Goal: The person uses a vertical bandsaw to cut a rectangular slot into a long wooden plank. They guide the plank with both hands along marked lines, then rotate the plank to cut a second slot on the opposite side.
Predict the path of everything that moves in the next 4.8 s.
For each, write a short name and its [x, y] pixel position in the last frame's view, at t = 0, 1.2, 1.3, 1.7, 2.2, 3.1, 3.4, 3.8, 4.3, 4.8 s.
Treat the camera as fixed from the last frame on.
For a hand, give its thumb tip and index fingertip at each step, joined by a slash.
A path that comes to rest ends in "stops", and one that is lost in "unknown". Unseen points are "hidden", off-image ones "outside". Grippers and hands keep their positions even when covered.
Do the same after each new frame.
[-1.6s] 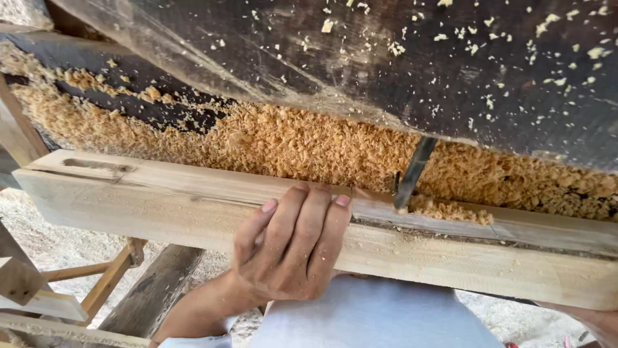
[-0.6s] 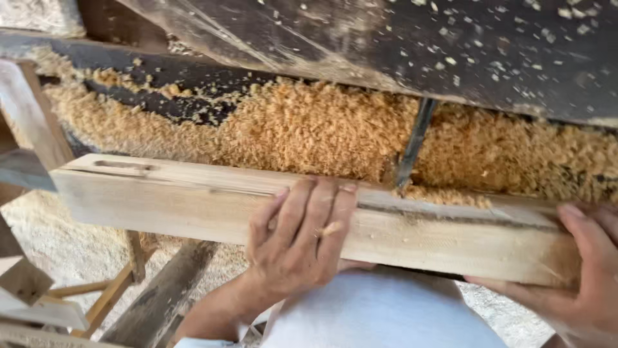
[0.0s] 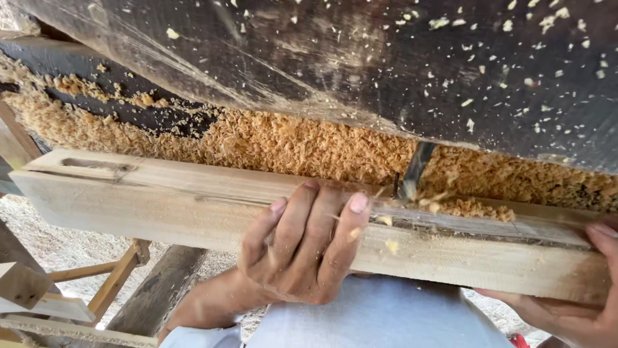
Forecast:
long pale wooden plank: [435, 247] [440, 243] [441, 245] [445, 232] [446, 246] [459, 224] [447, 246] [450, 250] [459, 248] [462, 247]
left hand: [350, 215]/[359, 195] [357, 225]/[360, 211] [357, 222]/[363, 207] [364, 221]/[356, 202] [357, 220]/[361, 206] [381, 216]/[377, 191] [391, 271]/[362, 197] [351, 270]/[288, 186] [309, 230]/[290, 187] [293, 206]/[293, 178]
right hand: [572, 245]/[529, 255] [534, 247]/[518, 238] [539, 245]/[518, 239] [520, 253]/[531, 219] [519, 261]/[535, 223] [513, 261]/[537, 219] [513, 260]/[544, 214] [518, 267]/[542, 228] [523, 269]/[545, 234] [523, 266]/[546, 231]

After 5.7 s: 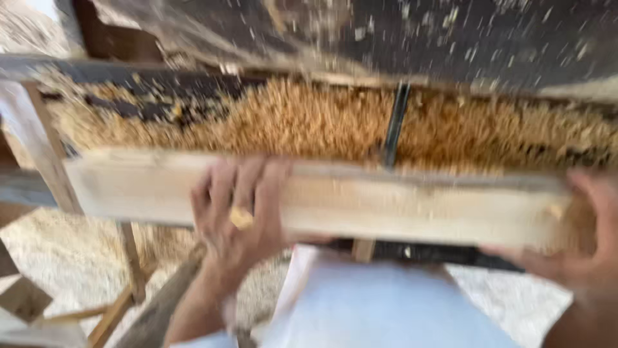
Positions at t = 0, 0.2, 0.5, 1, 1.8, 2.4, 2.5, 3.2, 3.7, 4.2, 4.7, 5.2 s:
long pale wooden plank: [435, 209] [435, 206] [435, 203] [439, 191] [434, 203] [412, 201] [411, 202] [390, 204] [373, 199] [347, 181] [336, 184] [336, 178]
left hand: [336, 225]/[282, 163] [332, 221]/[279, 159] [326, 221]/[283, 156] [341, 221]/[291, 156] [331, 210]/[280, 144] [312, 214]/[257, 153] [311, 214]/[256, 154] [298, 207]/[241, 153] [272, 209]/[219, 155] [254, 193]/[199, 155] [239, 185]/[192, 149] [248, 195]/[187, 143]
right hand: [498, 243]/[545, 184] [496, 245]/[543, 184] [495, 248]/[541, 188] [492, 246]/[543, 184] [491, 238]/[551, 174] [473, 243]/[538, 182] [471, 242]/[530, 185] [452, 233]/[522, 177] [439, 234]/[464, 205] [417, 230]/[482, 177] [406, 226]/[473, 164] [423, 225]/[490, 173]

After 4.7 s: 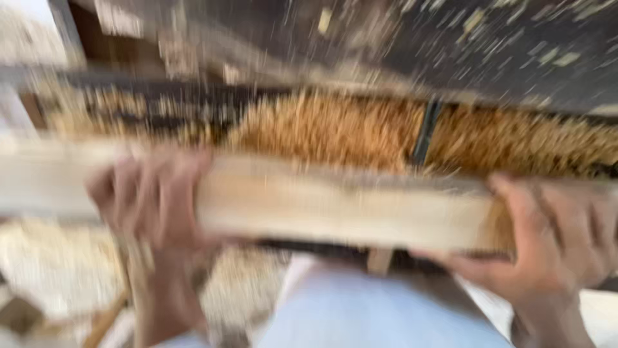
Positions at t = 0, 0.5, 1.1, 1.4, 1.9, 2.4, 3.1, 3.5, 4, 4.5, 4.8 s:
long pale wooden plank: [357, 207] [357, 200] [455, 207] [450, 210] [401, 201] [351, 220] [346, 200] [454, 205] [393, 200] [350, 209] [355, 198]
left hand: [254, 206]/[203, 167] [264, 218]/[200, 162] [357, 228]/[298, 149] [366, 215]/[325, 153] [303, 210]/[266, 141] [285, 227]/[230, 172] [293, 212]/[233, 149] [366, 223]/[323, 144] [311, 209]/[276, 148] [286, 223]/[230, 159] [279, 220]/[232, 160]
right hand: [428, 249]/[502, 189] [444, 247]/[516, 196] [501, 263]/[502, 225] [506, 258]/[514, 216] [469, 247]/[533, 196] [405, 249]/[482, 189] [437, 249]/[503, 191] [505, 260]/[514, 210] [472, 251]/[526, 199] [415, 243]/[488, 184] [411, 246]/[490, 190]

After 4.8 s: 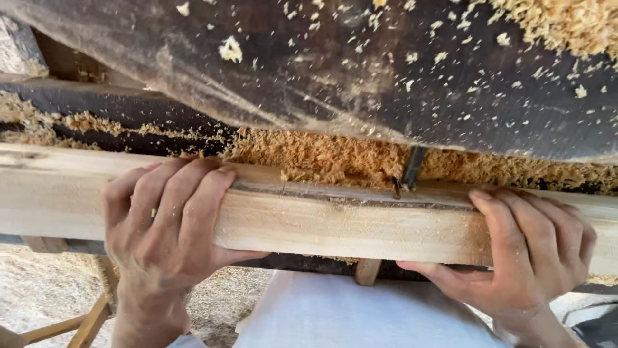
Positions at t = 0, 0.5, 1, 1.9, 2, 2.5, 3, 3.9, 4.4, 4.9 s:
long pale wooden plank: [348, 220] [354, 227] [366, 259] [356, 190] [362, 176] [353, 165] [361, 250] [342, 226] [343, 218] [345, 199]
left hand: [273, 245]/[222, 185] [255, 234]/[218, 177] [304, 249]/[257, 240] [264, 231]/[204, 219] [258, 231]/[198, 220] [247, 241]/[184, 239] [278, 246]/[247, 236] [251, 211]/[225, 202] [265, 212]/[229, 191] [255, 196]/[224, 179]
right hand: [401, 264]/[474, 211] [398, 274]/[470, 209] [426, 294]/[508, 285] [428, 280]/[455, 253] [424, 262]/[453, 234] outside [485, 258]/[572, 239] [472, 253]/[540, 219] [477, 245]/[530, 203] [485, 231]/[529, 191]

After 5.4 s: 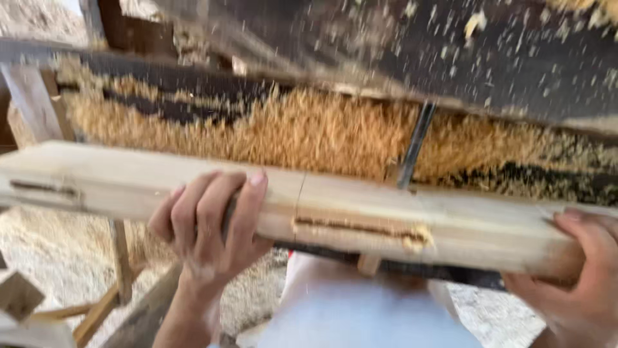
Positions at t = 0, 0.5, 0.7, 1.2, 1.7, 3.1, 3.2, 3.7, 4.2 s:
long pale wooden plank: [362, 218] [361, 226] [364, 223] [363, 201] [374, 229] [390, 232] [391, 232] [395, 207] [399, 230]
left hand: [273, 201]/[252, 185] [277, 198]/[256, 183] [287, 191]/[261, 169] [295, 185]/[261, 158] [293, 208]/[275, 188] [290, 198]/[291, 188] [289, 193]/[291, 184] [298, 187]/[291, 167] [300, 202]/[302, 190]
right hand: [505, 263]/[560, 222] [515, 296]/[565, 238] [518, 298]/[555, 241] [525, 273]/[556, 243] [535, 286]/[531, 278] [545, 286]/[543, 278] [546, 285]/[544, 276] [554, 274]/[554, 263] [563, 275]/[564, 259]

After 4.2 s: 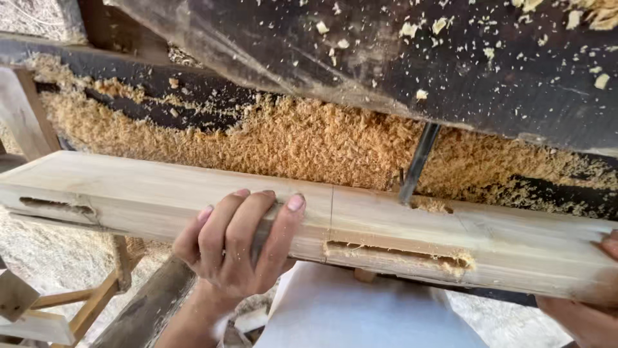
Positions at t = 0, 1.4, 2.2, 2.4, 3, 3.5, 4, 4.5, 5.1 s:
long pale wooden plank: [396, 234] [407, 236] [420, 214] [414, 227] [428, 238] [434, 217] [434, 239] [441, 237] [438, 231]
left hand: [294, 210]/[296, 200] [306, 212]/[310, 206] [306, 198]/[310, 185] [309, 199]/[311, 185] [318, 202]/[321, 200] [315, 188]/[322, 178] [327, 206]/[330, 201] [326, 201]/[334, 192] [334, 201]/[335, 185]
right hand: [558, 278]/[561, 264] [571, 275]/[539, 257] [564, 276]/[571, 245] [565, 272]/[580, 240] [562, 285]/[580, 249] [558, 288]/[583, 251] [556, 294]/[586, 254] [546, 301]/[578, 256] [522, 275]/[573, 223]

